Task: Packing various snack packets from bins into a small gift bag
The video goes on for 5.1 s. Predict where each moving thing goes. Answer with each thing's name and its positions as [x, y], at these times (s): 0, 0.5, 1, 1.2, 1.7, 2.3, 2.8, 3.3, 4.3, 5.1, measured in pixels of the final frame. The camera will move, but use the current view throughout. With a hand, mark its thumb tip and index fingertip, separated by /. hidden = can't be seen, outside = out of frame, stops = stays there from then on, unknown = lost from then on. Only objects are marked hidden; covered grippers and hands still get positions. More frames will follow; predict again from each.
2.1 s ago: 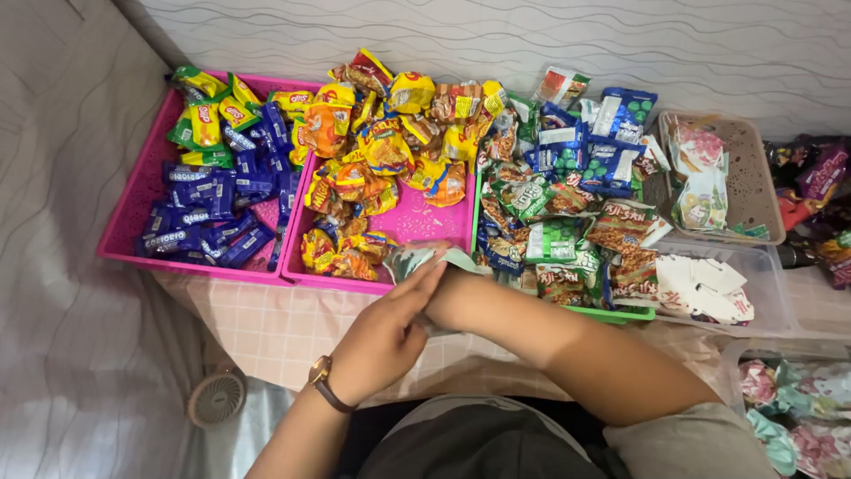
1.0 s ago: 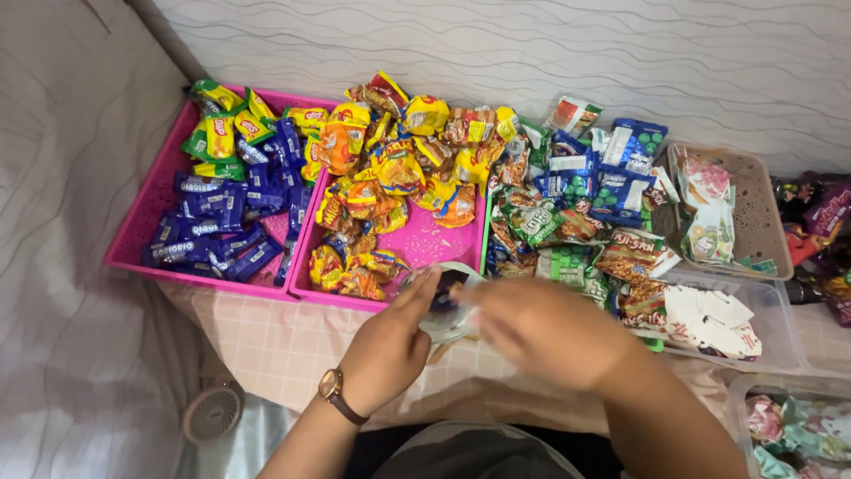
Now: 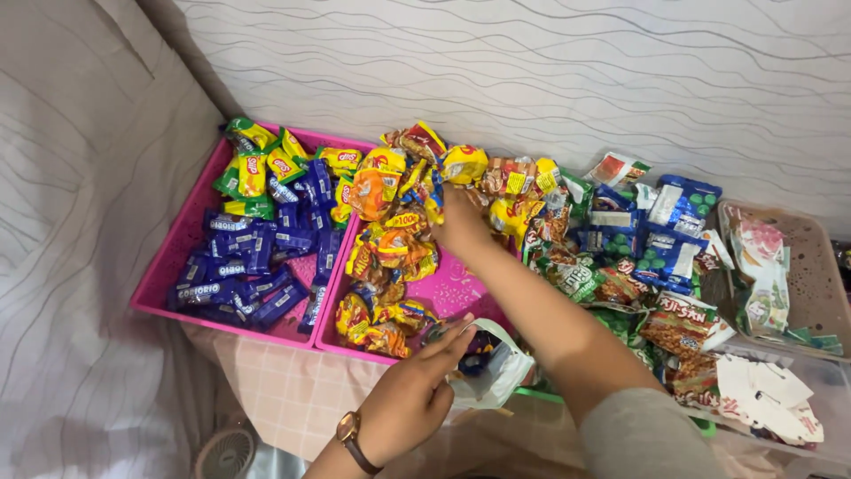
mint green gift bag with gold ribbon: [487, 365] [482, 345] [492, 358] [480, 369] [480, 363] [480, 376] [498, 389] [483, 367] [483, 383] [469, 390]
yellow and blue snack packet: [429, 197] [489, 392] [459, 364] hidden hidden hidden [482, 394] [468, 376] [470, 375] [463, 377]
left hand: [439, 386]/[477, 329] [468, 396]/[480, 330] [461, 398]/[481, 336] [455, 400]/[476, 338] [458, 402]/[480, 355] [467, 415]/[494, 348] [474, 412]/[498, 340] [465, 397]/[485, 332] [448, 412]/[479, 352] [432, 413]/[456, 359]
right hand: [429, 229]/[439, 186] [526, 398]/[490, 366] [482, 359]/[476, 359] [460, 373]/[467, 380] [471, 361]/[467, 369] [479, 388]/[482, 403] [500, 380]/[504, 391] [479, 359]/[479, 374] [487, 429]/[496, 423] [510, 402]/[482, 372]

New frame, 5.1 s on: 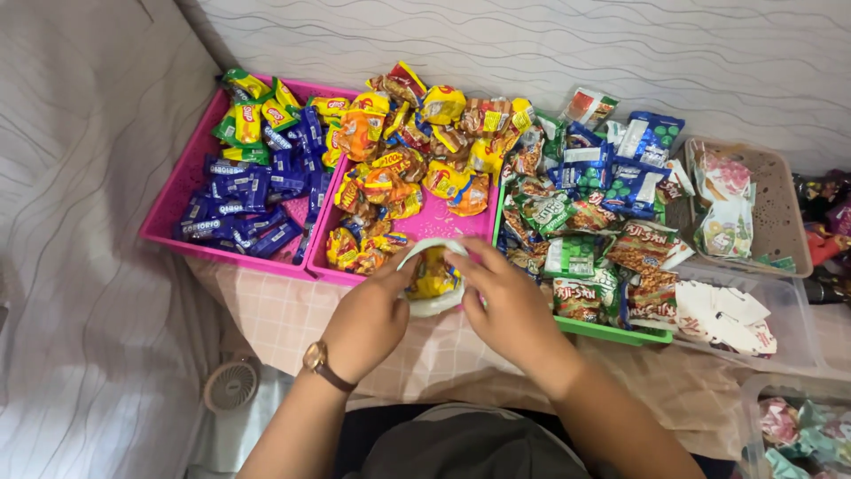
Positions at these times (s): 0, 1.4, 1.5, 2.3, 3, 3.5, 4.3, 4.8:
mint green gift bag with gold ribbon: [433, 279] [430, 274] [425, 272] [423, 249] [422, 249] [428, 255] [452, 263] [448, 271]
yellow and blue snack packet: [432, 277] [426, 277] [420, 273] [416, 255] [418, 256] [419, 262] hidden hidden
green and yellow snack packet: [246, 154] [246, 154] [246, 154] [248, 147] [299, 170] [318, 193] [439, 263] [441, 259]
left hand: [401, 299]/[424, 256] [393, 301]/[422, 252] [390, 284]/[406, 236] [247, 159]/[231, 140] [309, 188]/[299, 180] [340, 180]/[328, 188] [427, 271]/[434, 264] [439, 264]/[445, 257]
right hand: [470, 289]/[444, 261] [462, 278]/[431, 252] [453, 274]/[425, 239] [443, 260]/[442, 209] [438, 259]/[439, 211] [447, 266]/[445, 215] [451, 301]/[460, 229] [440, 311]/[445, 238]

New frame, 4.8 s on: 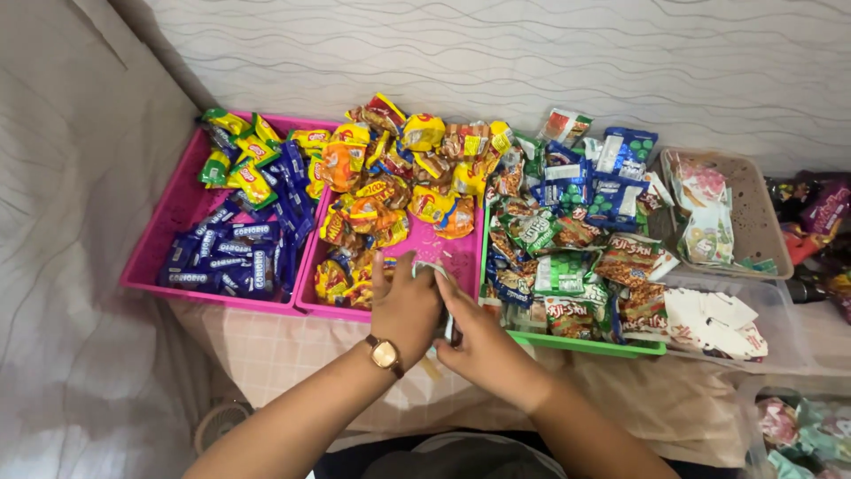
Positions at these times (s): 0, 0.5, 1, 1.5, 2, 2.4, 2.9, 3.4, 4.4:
mint green gift bag with gold ribbon: [440, 303] [437, 310] [437, 310] [437, 306] [496, 273] [554, 284] [571, 284] [567, 280] [567, 272]
left hand: [431, 295]/[436, 287] [431, 319]/[448, 295] [400, 351]/[400, 279] [417, 300]/[427, 286] [439, 243]/[458, 251] [509, 236]/[520, 248] [513, 230]/[524, 236] [514, 254]/[502, 235] [555, 310]/[559, 300]
right hand: [436, 346]/[435, 271] [437, 351]/[433, 274] [473, 332]/[462, 274] [453, 311]/[447, 293] [547, 258]/[533, 260] [611, 273]/[592, 278] [604, 293]/[598, 283] [581, 292]/[571, 284] [596, 356]/[582, 330]

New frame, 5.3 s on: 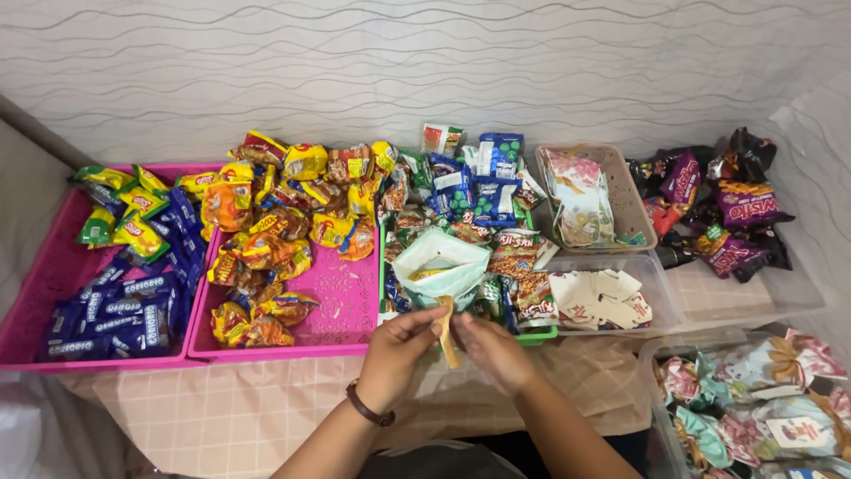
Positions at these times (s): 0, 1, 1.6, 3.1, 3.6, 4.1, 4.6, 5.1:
mint green gift bag with gold ribbon: [440, 273] [442, 277] [440, 285] [436, 291] [437, 295] [434, 296] [437, 300] [429, 298]
left hand: [440, 329]/[445, 308] [437, 383]/[449, 375] [447, 370]/[447, 365] [448, 350]/[435, 328] [435, 345]/[433, 320] [429, 358]/[436, 319] [433, 339]/[437, 321] [439, 348]/[445, 308]
right hand: [463, 318]/[442, 315] [443, 277]/[422, 286] [451, 323]/[447, 319] [446, 332]/[446, 329] [443, 350]/[443, 335] [447, 351]/[441, 324] [448, 353]/[446, 340] [467, 343]/[464, 339]

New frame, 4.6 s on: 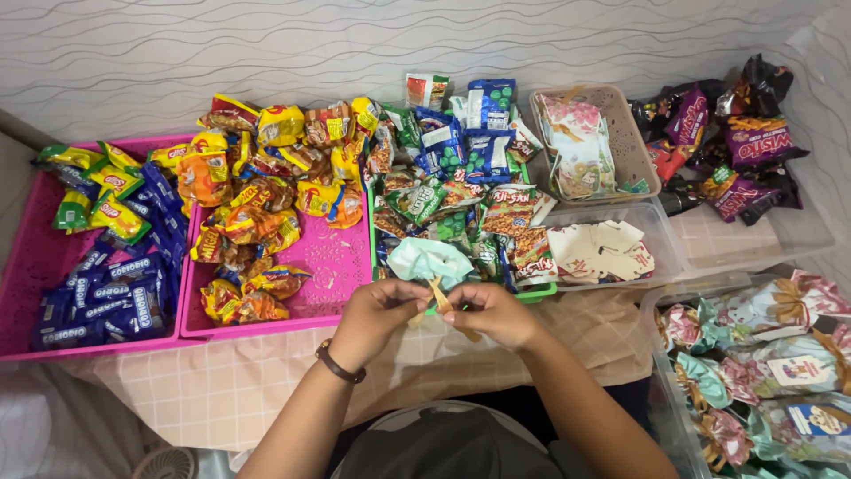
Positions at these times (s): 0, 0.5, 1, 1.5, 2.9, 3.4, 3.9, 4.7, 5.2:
blue and white gift tag: hidden hidden hidden hidden hidden [589, 232] [581, 263] stops
blue and white gift tag: hidden hidden hidden hidden hidden hidden hidden [569, 235] [586, 230]
right hand: [444, 320]/[441, 306] [463, 308]/[460, 304] [580, 221]/[573, 226] [561, 231]/[573, 231] [590, 248]/[581, 229] [592, 227]/[596, 220] [589, 230]/[592, 227] [584, 237]/[582, 223] [596, 234]/[592, 223]

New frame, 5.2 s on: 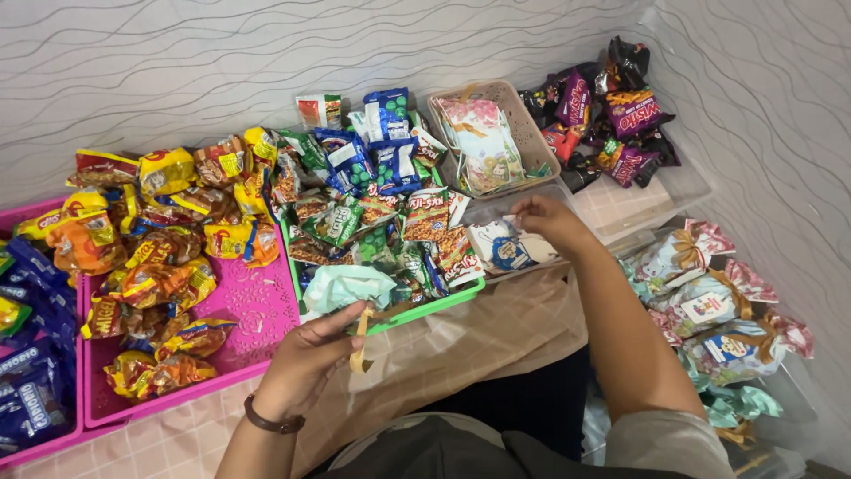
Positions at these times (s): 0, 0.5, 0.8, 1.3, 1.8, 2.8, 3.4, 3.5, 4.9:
mint green gift bag with gold ribbon: [348, 291] [352, 289] [352, 293] [359, 297] [362, 290] [367, 295] [362, 294] [362, 295] [363, 306]
blue and white gift tag: [509, 221] [433, 308] [375, 348] [377, 343] [381, 339] [378, 341] [379, 348] [376, 352] [391, 343]
left hand: [360, 346]/[361, 306] [368, 340]/[364, 296] [367, 335]/[367, 298] [383, 328]/[381, 310] [377, 323]/[374, 308] [372, 325]/[370, 309] [367, 325]/[366, 307] [366, 325]/[366, 307] [352, 350]/[354, 329]
right hand: [519, 224]/[513, 213] [439, 312]/[426, 308] [372, 328]/[365, 325] [382, 322]/[376, 321] [389, 326]/[388, 322] [392, 334]/[390, 324] [384, 328]/[374, 328] [378, 335]/[370, 333] [404, 333]/[401, 327]

